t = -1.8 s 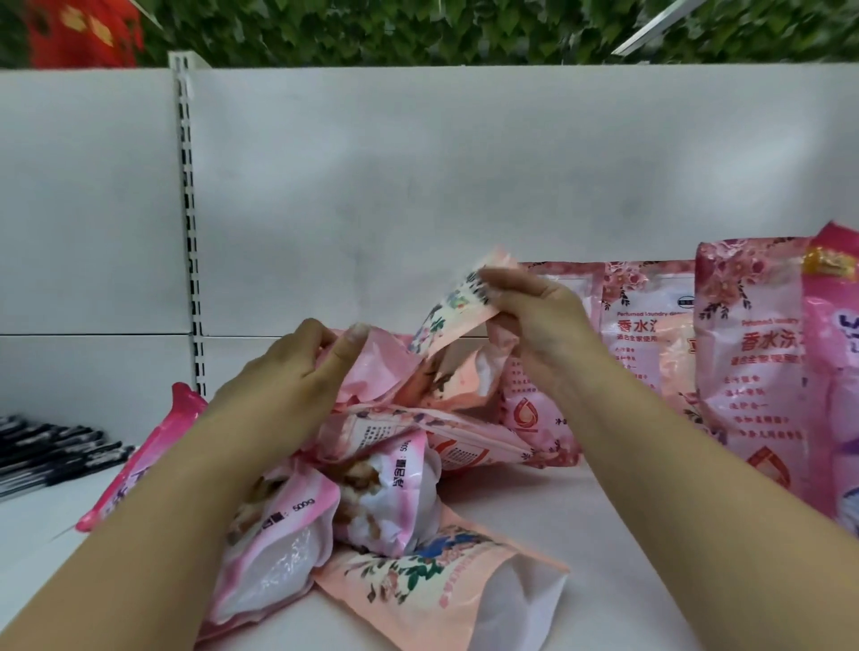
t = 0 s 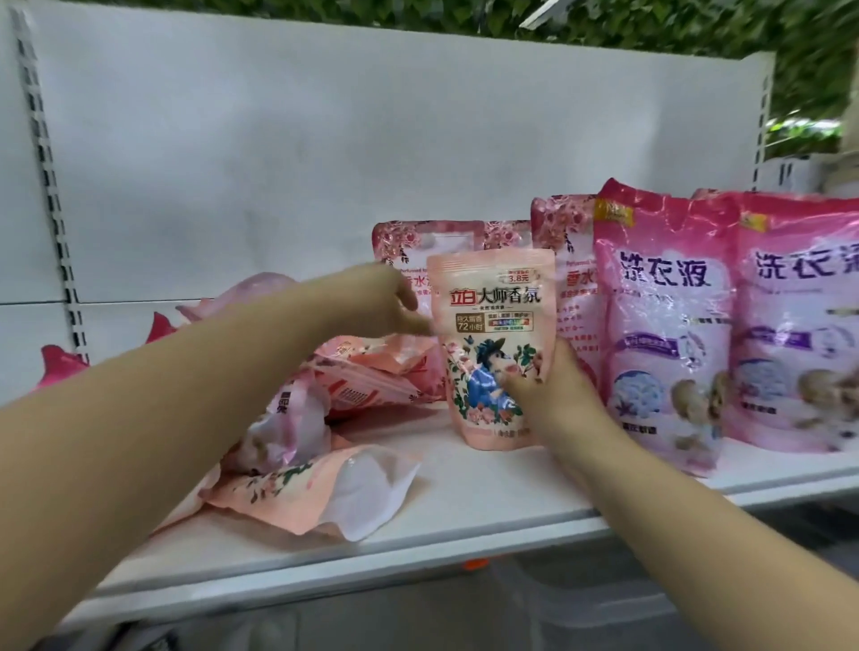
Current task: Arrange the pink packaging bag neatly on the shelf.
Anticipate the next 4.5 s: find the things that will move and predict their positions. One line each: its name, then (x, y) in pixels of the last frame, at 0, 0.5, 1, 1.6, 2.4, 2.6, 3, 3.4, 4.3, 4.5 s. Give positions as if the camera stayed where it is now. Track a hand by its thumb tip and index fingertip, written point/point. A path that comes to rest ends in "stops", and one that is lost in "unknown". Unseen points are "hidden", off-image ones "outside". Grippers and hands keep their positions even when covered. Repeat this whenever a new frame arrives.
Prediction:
peach floral detergent pouch: (494, 349) (507, 338) (467, 341) (457, 342) (457, 342) (457, 342) hidden hidden hidden hidden
peach floral detergent pouch: (383, 352) (381, 316) (311, 214) (321, 263) (470, 270) (516, 261) (478, 360) (477, 358) (475, 345) (472, 353)
left hand: (446, 323)/(415, 313) (416, 283)/(398, 263) (304, 162)/(292, 162) (317, 256)/(283, 193) (494, 379)/(483, 348) (528, 360)/(501, 349) (472, 430)/(464, 414) (454, 461)/(454, 427) (452, 434)/(444, 410) (435, 356)/(430, 347)
right hand: (499, 366)/(516, 341) (498, 359)/(507, 346) (461, 356)/(467, 348) (457, 296)/(451, 336) (485, 211)/(477, 227) (531, 199)/(516, 215) (486, 338)/(480, 349) (527, 467)/(497, 419) (536, 421)/(524, 411) (503, 386)/(509, 373)

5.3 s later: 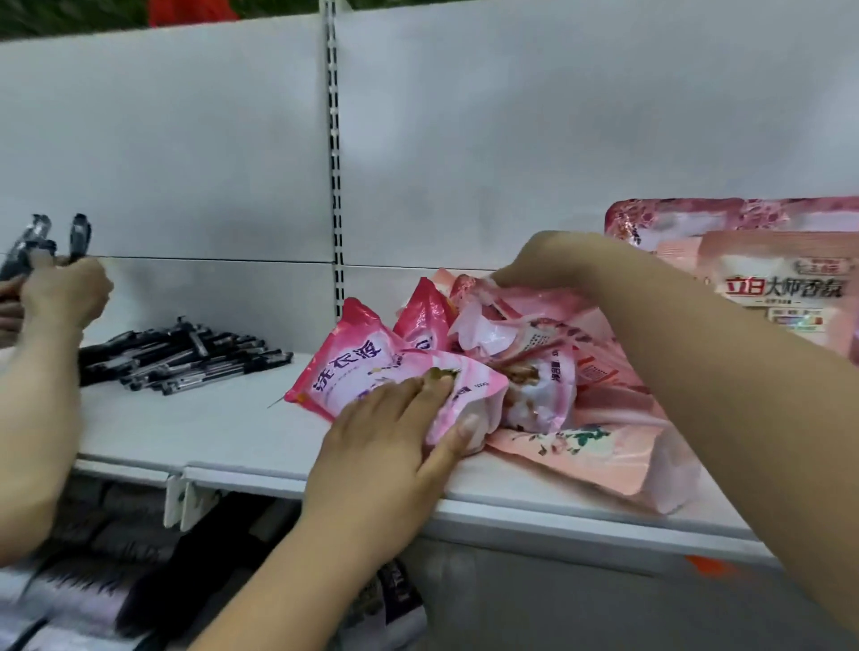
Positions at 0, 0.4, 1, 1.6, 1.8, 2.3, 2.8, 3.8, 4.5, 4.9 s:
pink perfumed detergent pouch: (523, 303) (523, 275) (625, 550) outside (842, 346) (828, 335) (819, 316) stops
pink perfumed detergent pouch: (544, 338) (544, 338) (544, 338) (544, 338) (544, 338) (544, 338) (544, 338) (544, 338) (519, 322) (559, 285)
left hand: (463, 429)/(457, 345) (442, 365)/(448, 352) (699, 609)/(621, 534) outside outside/(823, 356) (858, 458)/(818, 370) (807, 498)/(784, 407) (357, 445)/(411, 387) (471, 320)/(467, 356) (462, 210)/(505, 323)
right hand: (488, 277)/(515, 286) (547, 222)/(539, 218) outside/(846, 551) outside outside outside outside (456, 563)/(463, 451) (488, 326)/(507, 296) (558, 174)/(560, 175)

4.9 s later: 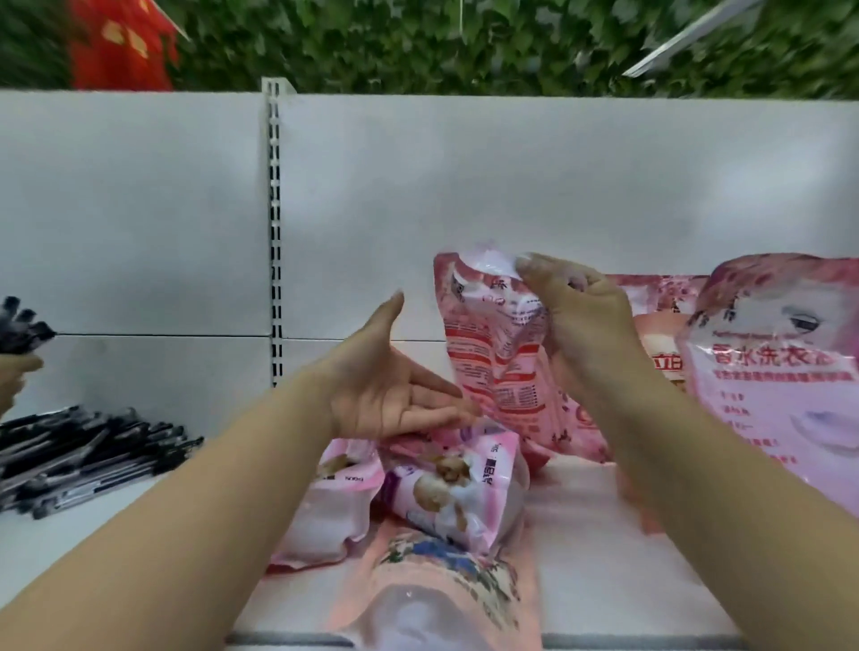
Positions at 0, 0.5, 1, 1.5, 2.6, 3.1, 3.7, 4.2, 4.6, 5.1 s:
pink perfumed detergent pouch: (507, 352) (437, 365) (491, 329) (516, 323) (333, 371) (375, 414) (306, 439) (360, 422) stops
hot-pink baby detergent pouch: hidden (486, 422) (486, 422) (486, 422) (486, 422) (486, 422) (468, 419) (481, 301) (426, 300) (414, 371)
left hand: (414, 289)/(463, 402) (435, 366)/(444, 330) (456, 396)/(478, 346) (452, 408)/(474, 358) (284, 342)/(287, 299) (434, 440)/(405, 351) (403, 407)/(366, 362) (418, 347)/(426, 377) (394, 317)/(388, 299) (384, 364)/(427, 330)
right hand: (508, 258)/(510, 259) (475, 331)/(447, 316) (507, 294)/(514, 287) (541, 261)/(533, 265) (444, 324)/(448, 336) (429, 359)/(438, 391) (493, 411)/(498, 421) (586, 208)/(585, 214) (538, 253)/(535, 262) (403, 345)/(409, 332)

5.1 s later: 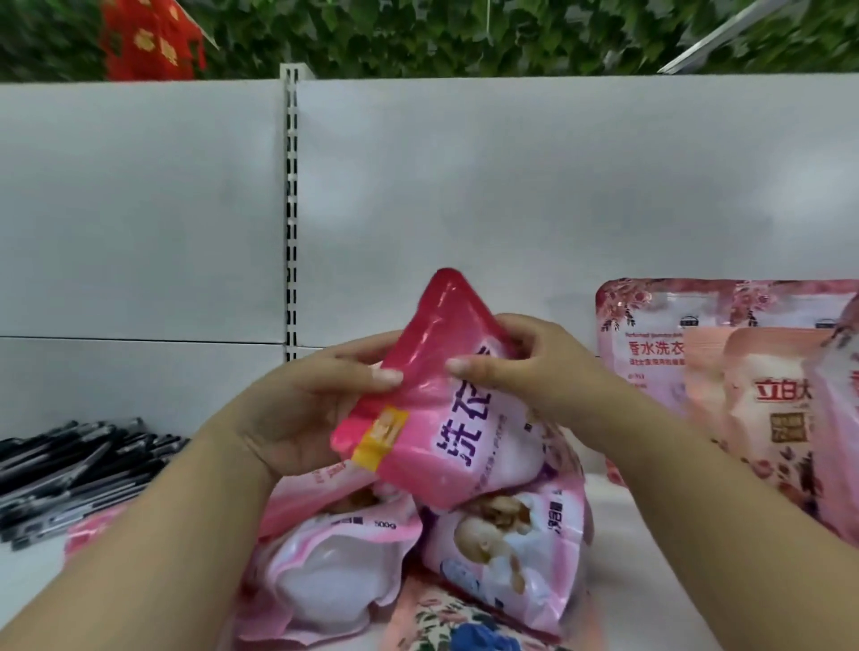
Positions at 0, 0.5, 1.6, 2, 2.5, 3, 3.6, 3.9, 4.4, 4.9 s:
hot-pink baby detergent pouch: (454, 403) (535, 376) (574, 368) (539, 380) (530, 382) (529, 322) stops
peach floral detergent pouch: hidden hidden (463, 375) (416, 303) (412, 295) (498, 315) (499, 383) (492, 377) (537, 365) (556, 400)
left hand: (414, 392)/(465, 346) (501, 381)/(498, 395) (448, 349)/(444, 353) (384, 299)/(383, 305) (375, 301)/(374, 303) (441, 310)/(440, 314) (495, 274)/(528, 305) (454, 289)/(478, 328) (474, 298)/(502, 332) (550, 360)/(510, 414)
right hand: (436, 364)/(441, 346) (564, 311)/(575, 318) (582, 347)/(596, 347) (508, 377)/(540, 412) (526, 354)/(582, 343) (533, 301)/(530, 299) (521, 280)/(489, 321) (533, 312)/(528, 330) (543, 325)/(549, 330) (581, 369)/(568, 380)

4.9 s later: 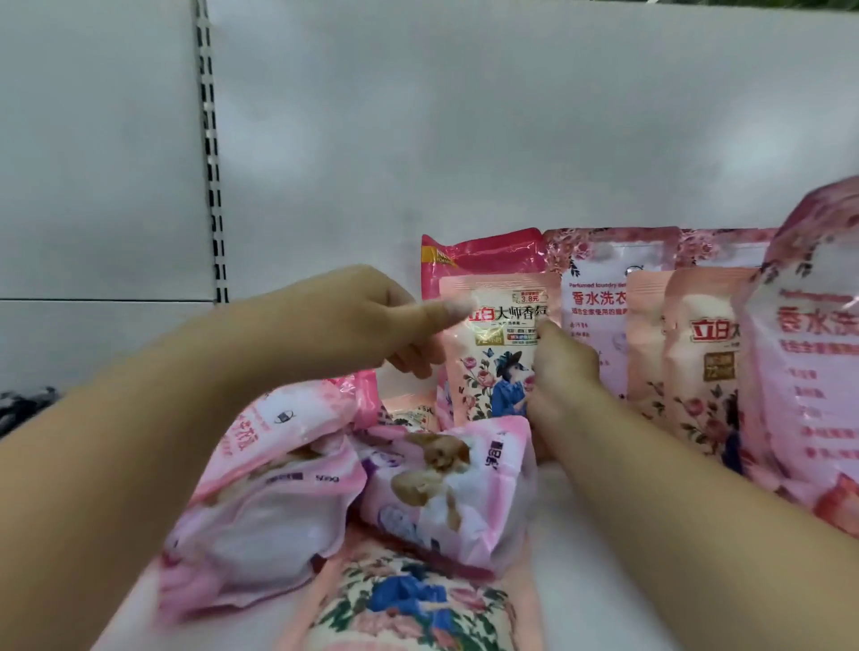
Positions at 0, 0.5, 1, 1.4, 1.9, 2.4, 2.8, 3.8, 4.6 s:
peach floral detergent pouch: (499, 349) (513, 352) (440, 375) stops
hot-pink baby detergent pouch: (440, 486) (440, 486) (425, 445) (522, 443) (528, 297) (588, 379) (559, 379) (571, 375) (567, 362)
peach floral detergent pouch: (413, 597) (413, 597) outside (404, 624) (399, 638) (399, 638) (399, 638) outside outside
left hand: (481, 298)/(448, 364) outside/(556, 530) outside (423, 633)/(418, 629) (435, 168)/(517, 240) (567, 277)/(567, 289) (550, 287)/(535, 267) outside/(482, 564) unknown
right hand: (530, 320)/(517, 333) (475, 332)/(530, 364) (428, 407)/(433, 394) (538, 336)/(522, 297) (783, 296)/(776, 191) (615, 338)/(603, 357) (631, 268)/(610, 300) (546, 409)/(620, 339) (535, 421)/(547, 425)

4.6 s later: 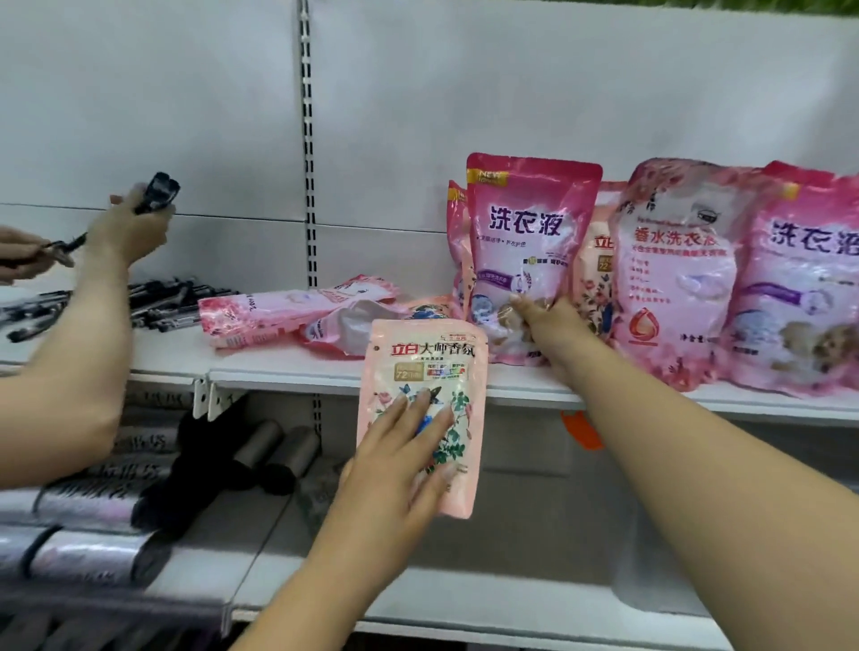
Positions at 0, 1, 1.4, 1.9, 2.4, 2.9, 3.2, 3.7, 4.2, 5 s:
pink perfumed detergent pouch: (295, 311) (295, 311) (295, 311) (295, 311) (290, 304) (302, 300) (298, 295) (286, 246) stops
hot-pink baby detergent pouch: (526, 258) (497, 243) (483, 236) stops
peach floral detergent pouch: (423, 413) (540, 247) (530, 289) (544, 286) stops
hot-pink baby detergent pouch: (352, 329) (352, 329) (352, 329) (352, 329) (352, 329) (351, 329) (357, 320) (344, 327) (376, 277) (371, 291)
left hand: (457, 468)/(452, 387) (527, 290)/(509, 266) (538, 340)/(517, 307) (492, 325)/(461, 272) (330, 303)/(303, 311) (331, 300)/(298, 306) (314, 270)/(283, 296) (283, 199)/(287, 244) (260, 214)/(296, 244) (293, 251)/(276, 224)
right hand: (503, 286)/(515, 299) (561, 219)/(555, 226) (546, 275)/(531, 291) (581, 280)/(631, 241) (335, 279)/(368, 306) (355, 300)/(365, 311) (373, 310)/(375, 288) (343, 307)/(352, 320) (395, 270)/(381, 247) (368, 256)/(396, 242)

